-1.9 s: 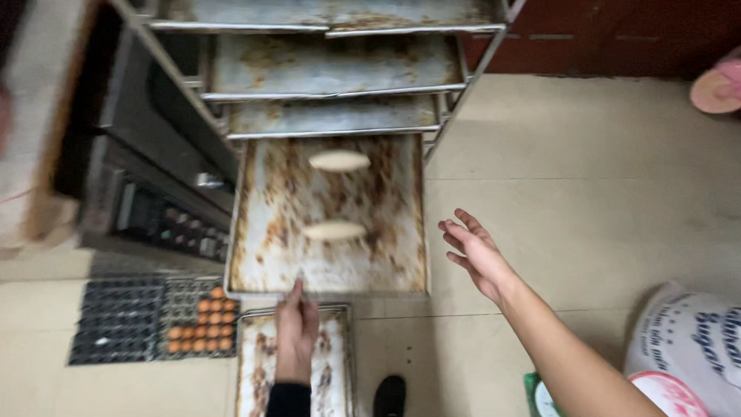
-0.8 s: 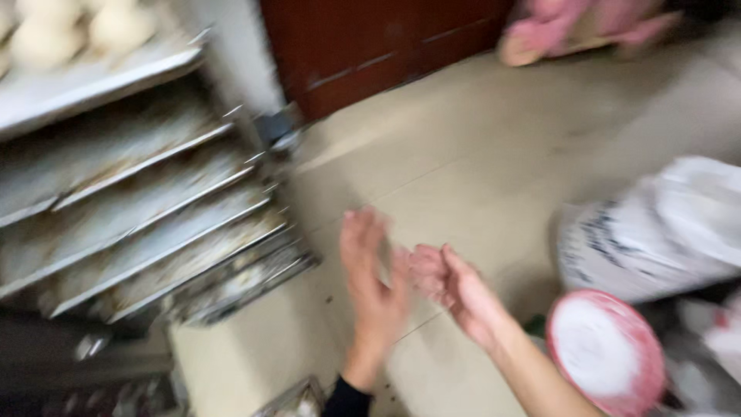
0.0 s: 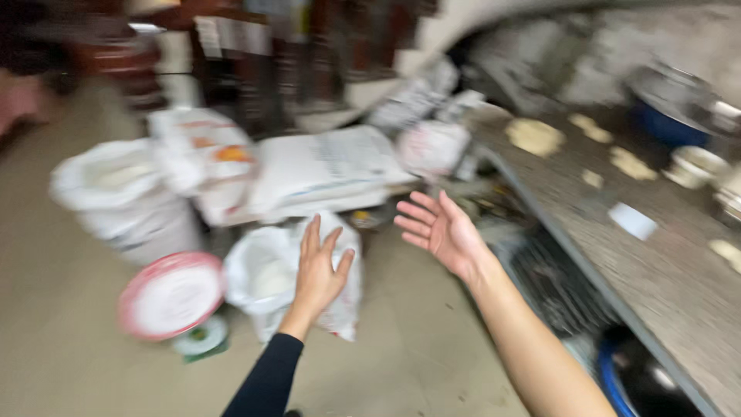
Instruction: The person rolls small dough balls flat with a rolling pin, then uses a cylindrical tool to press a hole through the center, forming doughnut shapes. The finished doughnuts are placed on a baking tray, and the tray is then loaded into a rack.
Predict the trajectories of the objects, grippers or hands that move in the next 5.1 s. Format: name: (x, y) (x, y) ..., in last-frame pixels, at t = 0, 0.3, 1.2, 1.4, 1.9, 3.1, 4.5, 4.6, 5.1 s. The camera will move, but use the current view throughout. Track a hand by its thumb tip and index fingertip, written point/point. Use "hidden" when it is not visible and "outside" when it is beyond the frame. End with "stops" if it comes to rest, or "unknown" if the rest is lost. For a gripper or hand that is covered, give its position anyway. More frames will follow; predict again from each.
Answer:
thin gray rolling pin: hidden (602, 182) (592, 177) (595, 180) (622, 179) (630, 188) stops
white plastic dough scraper: (632, 221) (632, 221) (632, 221) (605, 214) (635, 214) (647, 211) stops
small round piece of dough: hidden (607, 141) (607, 141) (607, 141) (607, 141) (609, 143) outside outside outside
left hand: (350, 252)/(339, 228) (431, 218)/(426, 197) (542, 223)/(544, 202) (539, 231)/(548, 202) (577, 215)/(588, 203) (607, 151)/(604, 149) outside outside outside
right hand: (443, 192)/(411, 195) (550, 208)/(526, 207) (612, 230)/(611, 229) (587, 243)/(588, 232) (605, 233)/(616, 226) (660, 236)/(672, 237) outside outside outside

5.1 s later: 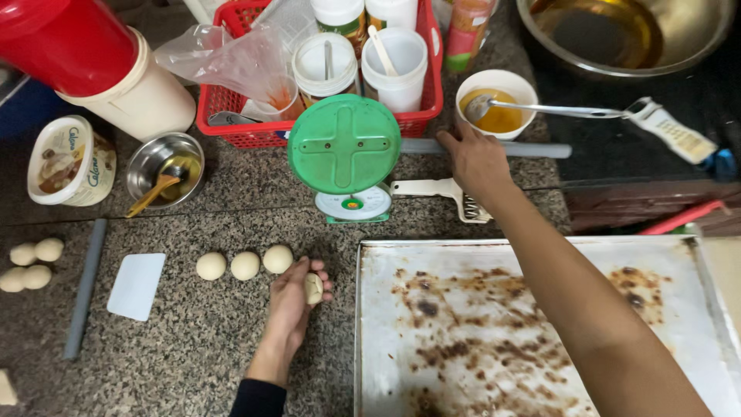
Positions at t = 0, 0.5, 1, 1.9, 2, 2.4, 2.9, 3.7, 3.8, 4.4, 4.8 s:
thick gray hollow pipe rolling pin: (475, 147) (404, 188) (269, 351) (285, 342) (285, 330) (275, 319) (255, 323) (234, 390) (243, 398) (259, 349) (256, 359)
small round piece of dough: (311, 288) (232, 347) (177, 409) (240, 402) (237, 400) hidden hidden (243, 401) (243, 401) (249, 405) (241, 405)
left hand: (305, 260)/(323, 267) (210, 322)/(239, 326) (164, 376)/(180, 386) (255, 415)/(240, 377) (258, 400)/(233, 362) (265, 345)/(244, 318) (238, 375)/(221, 345) (205, 362)/(182, 329) (225, 382)/(216, 357) (247, 405)/(242, 380) (218, 401)/(223, 384)
right hand: (454, 151)/(439, 132) (393, 206)/(403, 170) (255, 360)/(263, 326) (273, 348)/(294, 322) (270, 338)/(294, 314) (276, 345)/(292, 310) (263, 348)/(283, 332) (239, 354)/(252, 318) (248, 374)/(257, 339) (275, 368)/(281, 344) (266, 373)/(277, 351)

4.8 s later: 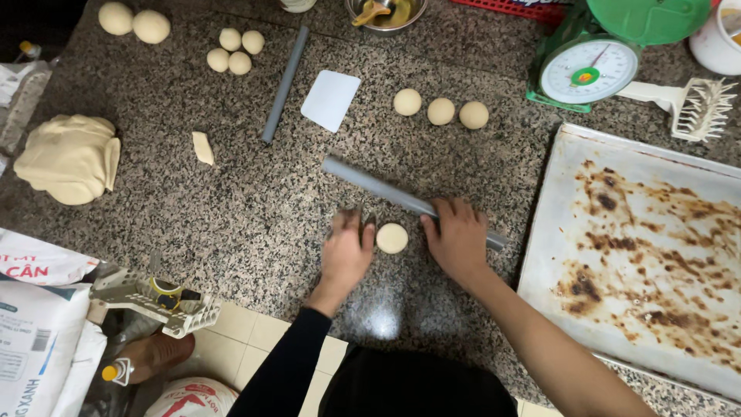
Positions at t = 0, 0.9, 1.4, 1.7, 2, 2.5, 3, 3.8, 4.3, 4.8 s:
thick gray hollow pipe rolling pin: (415, 204) (394, 254) (425, 204) (421, 207) (398, 252) (393, 230) (396, 238) (396, 253) (397, 248) (346, 235)
left hand: (371, 228)/(368, 219) (379, 266)/(376, 234) (396, 244)/(389, 235) (384, 234)/(387, 232) (378, 262)/(375, 232) (370, 193)/(358, 167) (383, 216)/(368, 185) (377, 252)/(367, 223) (380, 234)/(367, 210) (226, 169)/(242, 167)
right hand: (424, 219)/(436, 203) (412, 265)/(417, 233) (439, 225)/(449, 205) (432, 225)/(444, 206) (417, 261)/(421, 239) (412, 193)/(426, 165) (415, 210)/(423, 180) (416, 239)/(421, 209) (412, 237)/(426, 203) (372, 248)/(382, 235)

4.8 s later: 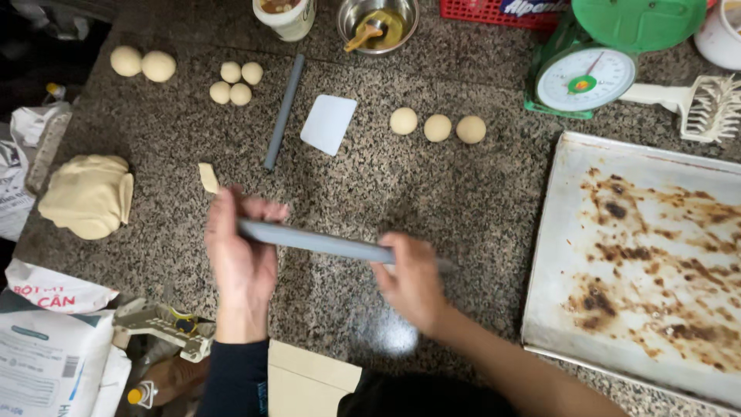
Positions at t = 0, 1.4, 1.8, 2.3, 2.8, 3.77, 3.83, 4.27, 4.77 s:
thick gray hollow pipe rolling pin: (342, 248) (368, 247) (375, 244) (382, 241) (397, 237) (442, 214) (442, 212) stops
tiny dough cutout: hidden hidden hidden hidden hidden hidden (393, 232) (260, 189) (240, 197)
left hand: (220, 192)/(236, 188) (381, 218)/(366, 254) (391, 224)/(383, 254) (410, 207)/(397, 240) (420, 191)/(416, 211) (395, 236)/(396, 233) (391, 230)/(392, 228) (260, 188)/(248, 184) (343, 221)/(348, 211)
right hand: (371, 257)/(382, 244) (344, 235)/(364, 244) (353, 241)/(373, 252) (364, 230)/(379, 247) (376, 216)/(385, 227) (437, 223)/(438, 192) (436, 223)/(438, 190) (415, 218)/(417, 202) (404, 229)/(406, 214)

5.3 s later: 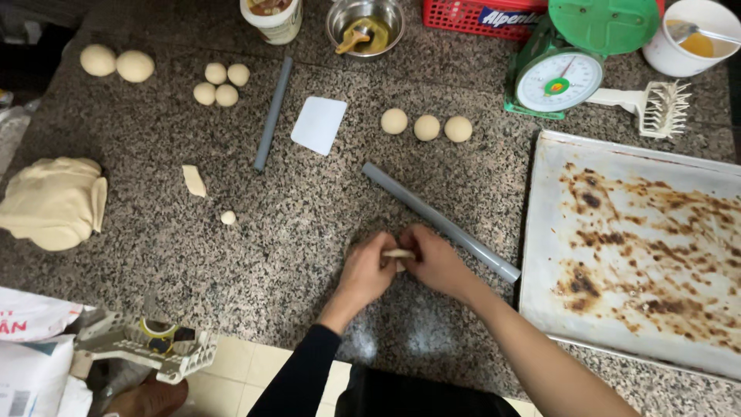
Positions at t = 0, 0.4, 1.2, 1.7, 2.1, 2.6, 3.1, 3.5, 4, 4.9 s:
small round piece of dough: (398, 255) (402, 265) (575, 234) (581, 198) (603, 192) (586, 180) stops
small round piece of dough: (215, 73) (215, 73) (215, 73) (215, 73) (215, 73) (215, 73) (215, 73) (226, 82) (232, 80) (322, 198)
left hand: (393, 262)/(392, 245) (396, 272)/(396, 257) (575, 230)/(560, 208) (579, 188)/(573, 182) (595, 217)/(605, 188) (522, 202)/(522, 172) (248, 121)/(235, 97) (231, 93)/(221, 70) (242, 89)/(238, 67) (316, 163)/(324, 176)
right hand: (404, 259)/(406, 243) (414, 272)/(410, 259) (592, 233)/(586, 224) (593, 198)/(590, 190) (621, 221)/(620, 197) (575, 206)/(577, 184) (380, 138)/(380, 118) (333, 123)/(333, 108) (333, 135)/(334, 123) (390, 191)/(388, 178)

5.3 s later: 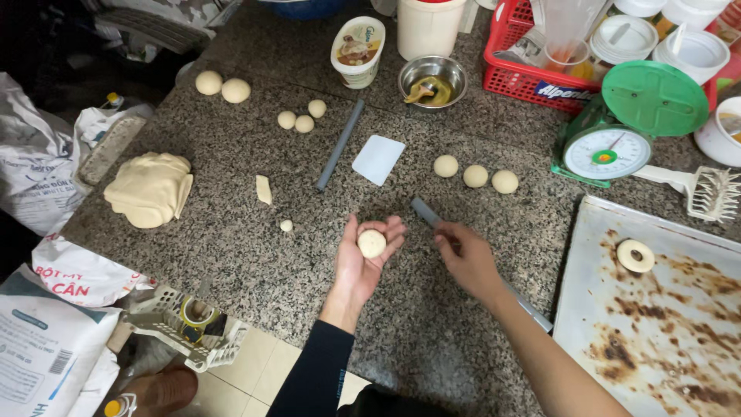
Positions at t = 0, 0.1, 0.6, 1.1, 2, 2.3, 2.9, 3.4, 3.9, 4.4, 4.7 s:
thick gray hollow pipe rolling pin: (482, 265) (485, 267) (475, 260) (475, 263) (469, 264) (469, 248) (463, 236) (417, 300) (420, 292) (456, 257) (454, 259)
small round piece of dough: (372, 243) (371, 243) (381, 249) (394, 238) (419, 280) (418, 280) (417, 281) (415, 282) (415, 282) (419, 289) (428, 297)
left hand: (350, 217)/(381, 226) (354, 214)/(375, 226) (367, 218)/(391, 232) (376, 220)/(396, 228) (433, 293)/(429, 253) (450, 254)/(437, 225) (452, 256)/(438, 230) (401, 292)/(396, 271) (408, 279)/(405, 254) (416, 285)/(422, 263) (424, 293)/(423, 287)
right hand: (439, 238)/(439, 225) (435, 240)/(435, 227) (454, 242)/(457, 227) (452, 255)/(462, 234) (468, 270)/(480, 254) (471, 258)/(485, 243) (468, 243)/(480, 240) (428, 297)/(438, 275) (432, 282)/(443, 256) (464, 272)/(475, 256) (461, 272)/(472, 256)

